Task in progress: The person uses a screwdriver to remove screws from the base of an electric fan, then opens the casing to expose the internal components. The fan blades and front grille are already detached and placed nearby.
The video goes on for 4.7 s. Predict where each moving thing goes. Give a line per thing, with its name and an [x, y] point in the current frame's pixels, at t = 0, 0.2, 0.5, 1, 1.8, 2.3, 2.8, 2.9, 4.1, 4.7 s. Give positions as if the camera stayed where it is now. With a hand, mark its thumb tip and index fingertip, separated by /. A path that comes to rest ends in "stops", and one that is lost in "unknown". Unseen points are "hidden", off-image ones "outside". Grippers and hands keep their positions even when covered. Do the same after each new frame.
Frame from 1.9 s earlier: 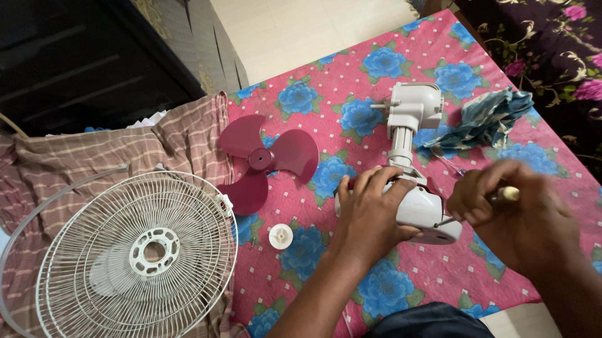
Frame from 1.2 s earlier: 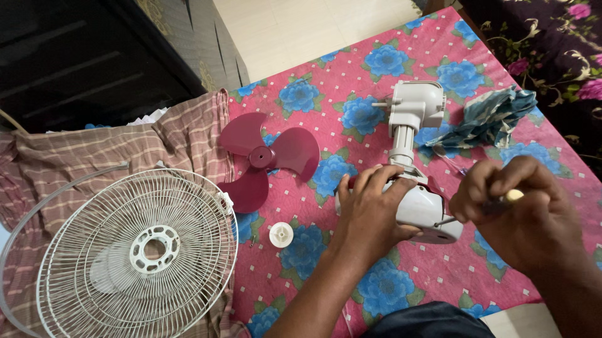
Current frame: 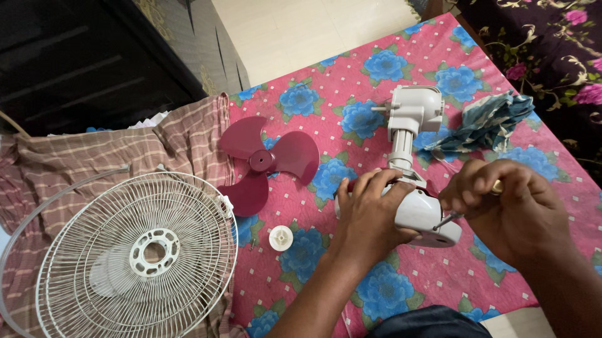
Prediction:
screwdriver with brass-capped handle: [468, 206] [477, 201] [477, 204] [489, 204] [491, 259] [555, 250] [513, 269] [514, 274] hidden [459, 196]
white plastic battery cover: [413, 209] [413, 209] [413, 209] [413, 209] [413, 205] [485, 183] [469, 215] [466, 216] [473, 216] [473, 216]
purple and clear toothbrush: [452, 170] [452, 170] [452, 170] [452, 170] [452, 170] [452, 170] [452, 170] [452, 170] [507, 168] outside
white and maroon fan body: [404, 176] [403, 176] [403, 175] [403, 175] [403, 170] [402, 172] [405, 175] [405, 176] [428, 176] [425, 177]
left hand: [413, 240]/[414, 186] [414, 241]/[414, 186] [414, 240]/[415, 185] [414, 239]/[414, 186] [423, 238]/[408, 180] [411, 236]/[401, 162] [392, 217]/[402, 184] [391, 217]/[401, 186] [404, 228]/[414, 176] [410, 238]/[415, 179]
right hand: [528, 176]/[485, 192] [530, 174]/[496, 183] [528, 160]/[492, 193] [572, 168]/[501, 194] [451, 220]/[447, 233] [529, 205]/[510, 218] [489, 231]/[483, 235] [487, 231]/[486, 231] [458, 172]/[454, 166] [517, 202]/[504, 194]

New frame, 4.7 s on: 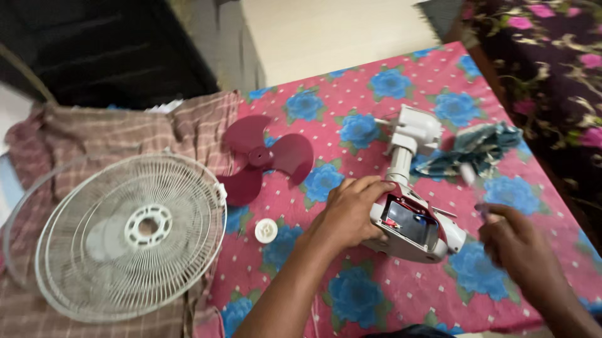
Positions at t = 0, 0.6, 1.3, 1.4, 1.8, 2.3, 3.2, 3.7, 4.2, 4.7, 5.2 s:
purple and clear toothbrush: [481, 205] [373, 237] [412, 263] [391, 244] [414, 234] [417, 206] [415, 212] [404, 235] [366, 226] [379, 239] [403, 270]
white and maroon fan body: [401, 185] [389, 184] [388, 183] [386, 181] [387, 182] [387, 181] [386, 182] [386, 184] [386, 184] [383, 184] [388, 185]
left hand: [381, 241]/[391, 186] [370, 238]/[379, 182] [367, 235]/[373, 179] [367, 233]/[373, 178] [368, 236]/[374, 180] [378, 210]/[367, 181] [375, 200]/[369, 182] [369, 235]/[378, 180] [370, 238]/[380, 184] [371, 237]/[376, 180] [369, 237]/[375, 182]
right hand: [492, 223]/[483, 215] [406, 262]/[408, 228] [438, 286]/[443, 253] [417, 273]/[421, 240] [414, 256]/[421, 255] [402, 221]/[437, 222] [406, 220]/[438, 221] [438, 247]/[440, 225] [403, 232]/[397, 217] [412, 245]/[407, 221] [427, 279]/[437, 259]

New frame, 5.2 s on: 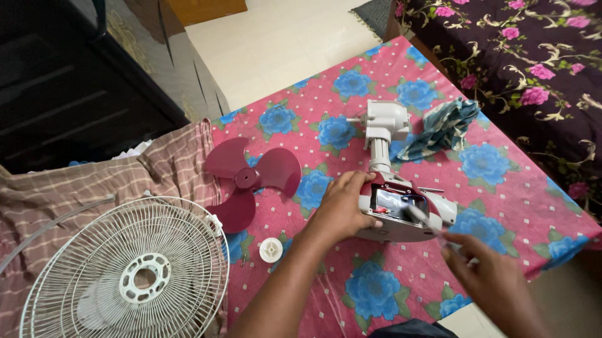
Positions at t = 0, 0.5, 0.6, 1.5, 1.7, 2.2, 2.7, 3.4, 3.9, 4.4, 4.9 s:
purple and clear toothbrush: [442, 237] [430, 199] [424, 207] [419, 209] [421, 212] [407, 203] [406, 195] [395, 192] [391, 191] [422, 200] [413, 222]
white and maroon fan body: [384, 175] [382, 174] [382, 174] [380, 169] [380, 170] [374, 172] [366, 175] [367, 173] [363, 174] [372, 176] [378, 175]
left hand: [379, 228]/[371, 175] [377, 229]/[374, 177] [378, 225]/[376, 181] [370, 217]/[369, 205] [368, 219]/[368, 207] [405, 217]/[345, 199] [389, 210]/[329, 188] [382, 211]/[335, 190] [376, 210]/[335, 197] [370, 219]/[346, 194] [378, 222]/[354, 197]
right hand: [443, 252]/[445, 232] [426, 211]/[424, 207] [418, 223]/[421, 225] [405, 229]/[414, 242] [404, 234]/[408, 241] [409, 229]/[400, 227] [390, 240]/[400, 183] [381, 232]/[393, 185] [382, 231]/[390, 182] [425, 218]/[424, 192] [420, 236]/[413, 213]

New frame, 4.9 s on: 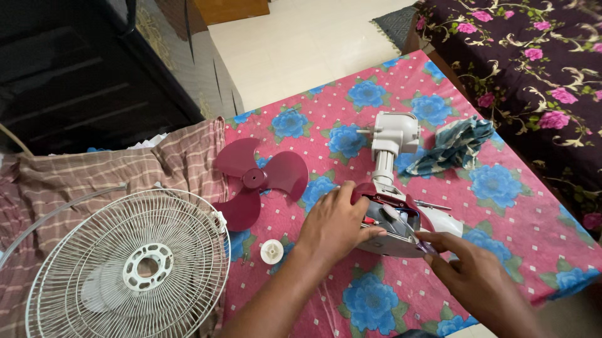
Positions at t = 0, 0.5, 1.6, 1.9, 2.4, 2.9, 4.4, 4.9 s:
purple and clear toothbrush: [417, 238] [416, 239] [418, 251] [412, 245] [418, 255] [437, 235] [450, 194] [477, 222]
left hand: [382, 235]/[360, 207] [383, 234]/[376, 193] [365, 242]/[361, 181] [364, 243]/[362, 181] [367, 243]/[364, 182] [370, 245]/[365, 180] [380, 247]/[362, 188] [379, 247]/[361, 188]
right hand: [423, 253]/[418, 230] [419, 256]/[415, 237] [421, 267]/[422, 248] [410, 251]/[408, 233] [424, 267]/[424, 244] [450, 256]/[449, 248] [444, 199]/[446, 200] [445, 247]/[448, 218]

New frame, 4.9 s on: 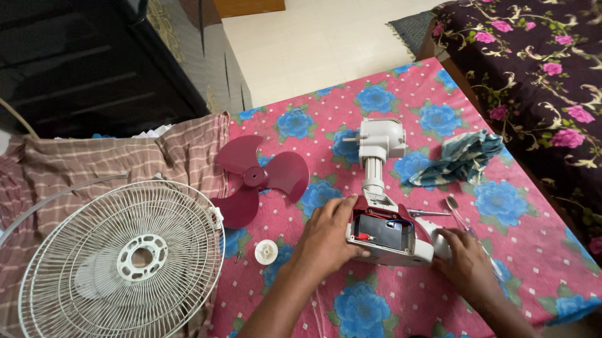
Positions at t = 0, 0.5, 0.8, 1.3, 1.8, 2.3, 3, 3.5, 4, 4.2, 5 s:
white plastic battery cover: [437, 239] [462, 231] [462, 226] [540, 197] [391, 219] [384, 232] [388, 232] [386, 232] [388, 236] [390, 237] [385, 232]
left hand: [365, 257]/[351, 195] [365, 257]/[352, 195] [365, 256]/[351, 195] [364, 258]/[349, 196] [365, 256]/[352, 197] [363, 256]/[361, 197] [378, 248]/[376, 208] [373, 246]/[369, 207] [378, 249]/[382, 212] [377, 249]/[383, 212] [388, 246]/[399, 215]
right hand: [436, 259]/[441, 230] [484, 237]/[465, 237] [483, 235]/[461, 237] [561, 211]/[530, 201] [410, 243]/[411, 216] [401, 257]/[404, 228] [403, 257]/[418, 217] [406, 258]/[421, 235] [472, 245]/[471, 233] [461, 231]/[462, 222] [447, 231]/[449, 227]

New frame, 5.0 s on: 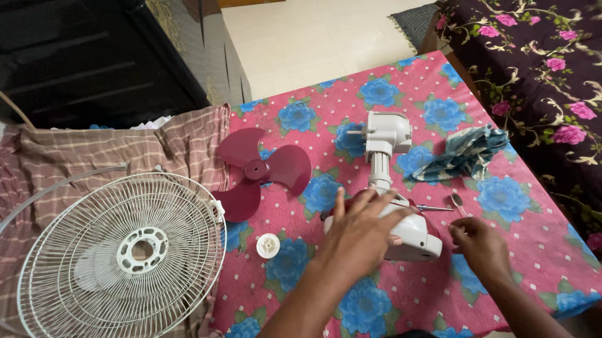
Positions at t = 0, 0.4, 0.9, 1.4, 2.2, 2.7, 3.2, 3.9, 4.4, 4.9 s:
small metal screw: hidden [431, 244] [428, 238] [425, 244] [423, 245] [426, 218] [411, 207] stops
left hand: [399, 242]/[410, 211] [404, 240]/[421, 224] [402, 240]/[419, 226] [402, 239]/[415, 225] stops
right hand: [454, 227]/[455, 223] [440, 246]/[439, 245] [439, 252]/[433, 237] [435, 258]/[433, 242] [426, 249]/[430, 243] [437, 221]/[435, 219] [418, 207]/[414, 206] [416, 207]/[408, 206] [418, 211]/[411, 211] [418, 212]/[413, 209]

